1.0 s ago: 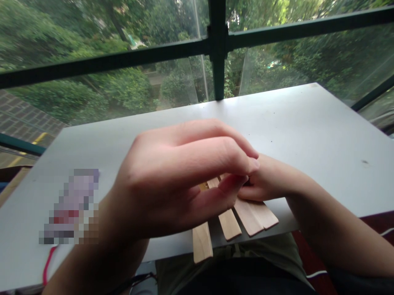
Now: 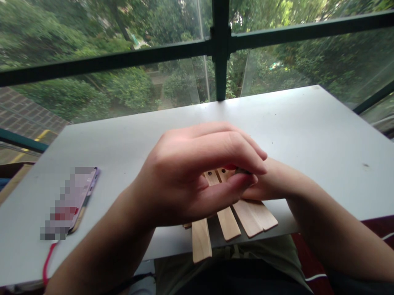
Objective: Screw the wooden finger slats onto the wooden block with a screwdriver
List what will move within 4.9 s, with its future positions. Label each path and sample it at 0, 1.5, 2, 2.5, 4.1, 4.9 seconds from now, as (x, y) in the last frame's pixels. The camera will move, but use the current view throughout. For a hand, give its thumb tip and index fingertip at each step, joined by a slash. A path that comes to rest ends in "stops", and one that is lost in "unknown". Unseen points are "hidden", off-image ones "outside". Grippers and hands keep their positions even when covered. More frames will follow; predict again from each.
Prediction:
left hand: (250, 176)/(266, 179) (259, 178)/(262, 172) (262, 184)/(267, 166) (251, 178)/(268, 167) (252, 175)/(252, 174) (251, 173)/(249, 174)

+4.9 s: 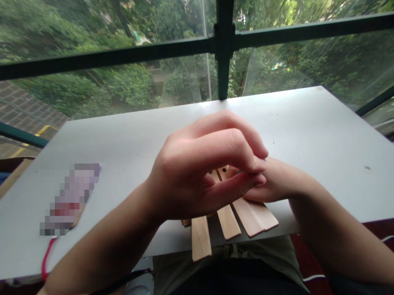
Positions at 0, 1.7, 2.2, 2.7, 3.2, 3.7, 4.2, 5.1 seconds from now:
black-handled screwdriver: hidden (243, 173) (245, 171) (247, 168) (247, 171) (243, 164) (245, 164) (243, 169)
left hand: (254, 172)/(252, 173) (258, 181)/(260, 175) (250, 186)/(269, 180) (243, 182)/(269, 175) (260, 190)/(275, 177) (268, 183)/(265, 168) (261, 169)/(268, 169) (263, 185)/(271, 183)

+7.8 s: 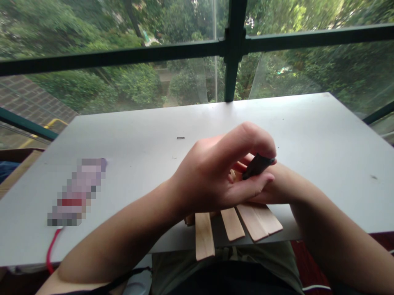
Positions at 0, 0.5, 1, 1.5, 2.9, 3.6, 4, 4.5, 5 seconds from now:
black-handled screwdriver: (255, 166) (257, 168) (256, 172) (254, 168) (246, 162) (243, 161) (243, 161) (245, 164) (248, 165)
left hand: (266, 174)/(271, 160) (263, 181)/(279, 165) (253, 182)/(282, 174) (269, 184)/(276, 172) (228, 203)/(228, 202) (253, 184)/(251, 160) (253, 185)/(252, 162) (252, 188)/(254, 170) (245, 198)/(249, 166)
right hand: (239, 189)/(221, 174) (241, 191)/(220, 180) (239, 189)/(232, 184) (237, 191)/(241, 190) (239, 189)/(238, 189) (237, 188)/(233, 187) (237, 188)/(233, 187) (238, 189)/(241, 192) (238, 193)/(232, 189)

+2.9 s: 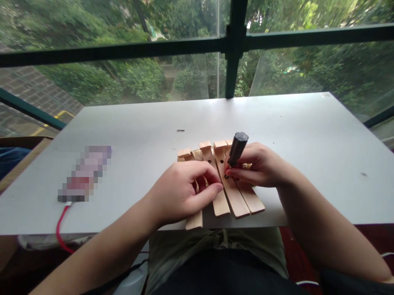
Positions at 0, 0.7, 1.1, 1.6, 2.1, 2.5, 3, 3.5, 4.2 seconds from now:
black-handled screwdriver: (236, 151) (232, 147) (232, 148) (234, 151) (237, 152) (230, 161) (235, 157) (223, 153) hidden
left hand: (217, 187)/(218, 185) (238, 167)/(238, 146) (239, 168)/(238, 148) (238, 172)/(240, 155) (232, 180)/(236, 151) (237, 184)/(234, 169) (235, 175)/(232, 163) (228, 176)/(230, 172) (228, 187)/(226, 185)
right hand: (228, 174)/(228, 176) (227, 173)/(223, 173) (227, 174)/(223, 172) (227, 175)/(230, 178) (227, 178)/(222, 175) (225, 179)/(232, 179) (237, 170)/(223, 155) (219, 169)/(223, 161) (219, 187)/(213, 180)

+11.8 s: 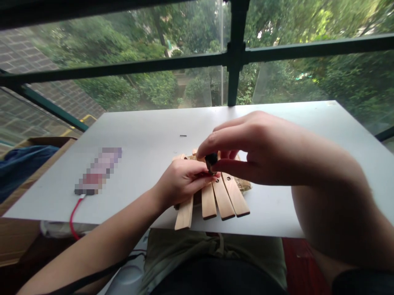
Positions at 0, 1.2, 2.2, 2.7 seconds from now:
right hand: (214, 162)/(212, 166) (214, 168)/(215, 170) (215, 172)/(218, 173) (216, 170)/(219, 168)

